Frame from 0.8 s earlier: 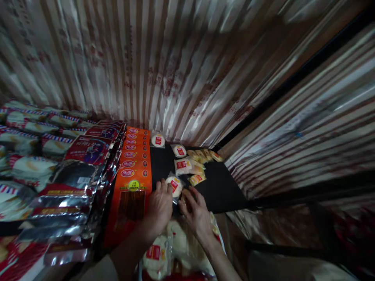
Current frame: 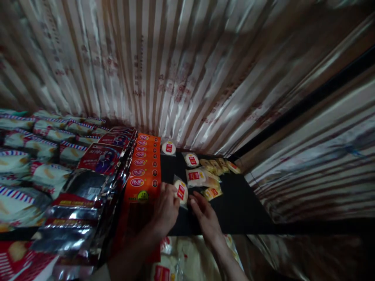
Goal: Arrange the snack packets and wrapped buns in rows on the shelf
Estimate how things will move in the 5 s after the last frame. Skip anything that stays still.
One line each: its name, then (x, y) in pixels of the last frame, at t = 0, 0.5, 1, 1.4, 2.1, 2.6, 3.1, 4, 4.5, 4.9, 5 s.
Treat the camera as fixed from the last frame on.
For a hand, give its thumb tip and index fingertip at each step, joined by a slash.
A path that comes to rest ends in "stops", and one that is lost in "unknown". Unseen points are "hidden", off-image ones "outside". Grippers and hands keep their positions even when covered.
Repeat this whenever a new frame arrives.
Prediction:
round white wrapped bun with red label: (180, 192) (175, 170) (170, 155) (170, 153) stops
white wrapped bun with red label: hidden hidden hidden hidden hidden hidden outside (221, 242) (199, 202) (179, 186) (179, 189)
left hand: (175, 199)/(177, 193) (173, 191)/(173, 177) (171, 178)/(171, 168) (173, 181)/(174, 171) (179, 193)/(184, 193) (201, 278)/(207, 258) (201, 256)/(204, 258) (206, 224)/(208, 223) (196, 202)/(194, 191) (181, 190)/(182, 179) (181, 192)/(183, 180)
right hand: (192, 198)/(192, 193) (179, 173)/(178, 172) (176, 156)/(174, 154) (176, 155)/(175, 153) (181, 166)/(182, 159) (209, 264)/(202, 255) (208, 253)/(200, 252) (228, 251)/(219, 239) (205, 207)/(202, 200) (177, 211)/(175, 194) (181, 205)/(177, 191)

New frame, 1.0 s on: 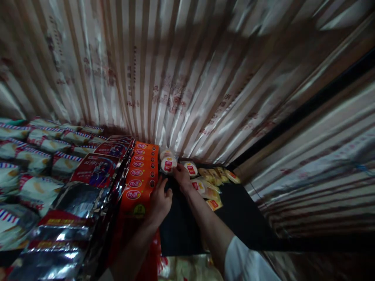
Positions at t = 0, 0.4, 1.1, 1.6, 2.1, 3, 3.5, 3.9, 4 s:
white wrapped bun with red label: hidden hidden hidden hidden outside (222, 263) (198, 217) (177, 200) (176, 203)
left hand: (168, 189)/(168, 179) (171, 192)/(172, 182) (177, 206)/(183, 206) outside (202, 279)/outside (206, 241)/(208, 240) (195, 217)/(193, 204) (179, 204)/(180, 191) (179, 206)/(181, 192)
right hand: (174, 166)/(172, 163) (174, 164)/(173, 162) (179, 177)/(180, 169) outside/(203, 279) (209, 276)/(200, 275) (231, 274)/(221, 259) (205, 222)/(201, 214) (175, 228)/(173, 208) (179, 221)/(174, 205)

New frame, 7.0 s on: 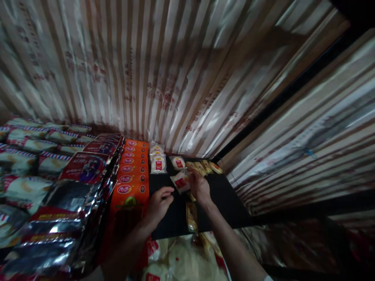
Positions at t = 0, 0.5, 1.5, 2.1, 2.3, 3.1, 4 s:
white wrapped bun with red label: (182, 182) (169, 184) (161, 172) (160, 170) (161, 168) (160, 173) (160, 173)
left hand: (171, 197)/(173, 189) (166, 186)/(161, 182) (164, 190)/(163, 179) (163, 191)/(165, 180) (163, 190)/(165, 179) (170, 224)/(181, 221) outside/(170, 271)
right hand: (191, 175)/(188, 169) (172, 173)/(168, 167) (167, 168)/(169, 160) (165, 170)/(165, 165) (163, 170)/(165, 165) (193, 254)/(186, 243) (187, 272)/(191, 249)

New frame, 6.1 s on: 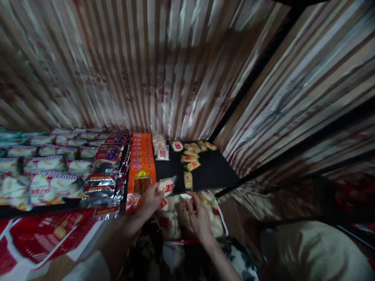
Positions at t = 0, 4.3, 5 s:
round white wrapped bun with red label: (167, 187) (164, 158) (164, 158)
left hand: (160, 192)/(163, 186) outside (163, 251)/(164, 224)
right hand: (187, 199)/(184, 194) (178, 228)/(177, 231) (178, 221)/(174, 219)

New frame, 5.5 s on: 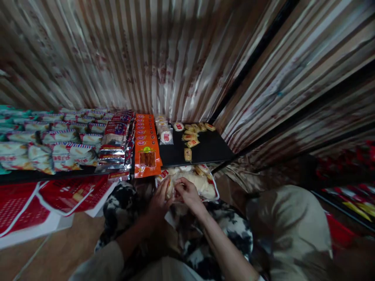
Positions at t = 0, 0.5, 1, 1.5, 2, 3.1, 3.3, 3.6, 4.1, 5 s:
round white wrapped bun with red label: (170, 189) (170, 165) (191, 141) (173, 133) (164, 133) (162, 127) stops
round white wrapped bun with red label: (179, 126) (179, 126) (179, 126) (179, 126) (179, 126) (179, 126) (179, 126) (178, 125) (179, 127) (173, 144)
left hand: (174, 196)/(169, 179) (177, 174)/(175, 167) (197, 173)/(199, 177) (189, 160)/(191, 169) (170, 149)/(173, 143) (175, 145)/(177, 146) (177, 147)/(181, 152) (175, 148)/(178, 146) (173, 150)/(176, 147) (171, 151)/(176, 150)
right hand: (173, 183)/(175, 187) (172, 183)/(172, 170) (198, 150)/(197, 152) (183, 142)/(180, 143) (175, 138)/(175, 138) (177, 133)/(176, 131) (178, 130)/(179, 126) (180, 124)/(179, 124) (177, 126)/(182, 120) (175, 143)/(178, 139)

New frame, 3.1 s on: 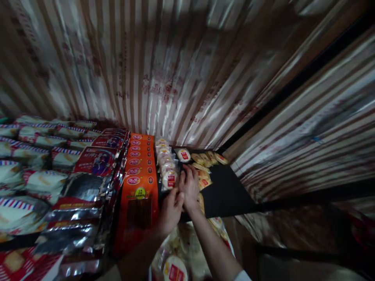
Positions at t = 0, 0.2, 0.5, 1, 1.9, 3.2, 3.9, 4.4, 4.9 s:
round white wrapped bun with red label: (183, 155) (183, 155) (183, 153) (183, 155) (177, 188) (170, 181) stops
left hand: (182, 193)/(184, 193) (186, 198)/(189, 205) (181, 197)/(185, 193) (177, 198)/(181, 192) (176, 204)/(183, 202) (171, 200)/(176, 195) (169, 195)/(175, 191) (180, 200)/(183, 200) (187, 261)/(191, 240)
right hand: (184, 172)/(183, 166) (185, 166)/(186, 159) (186, 154)/(184, 152) (182, 155)/(188, 148) (182, 190)/(185, 180) (176, 182)/(177, 174) (174, 178)/(175, 171) (191, 206)/(189, 194) (206, 250)/(206, 240)

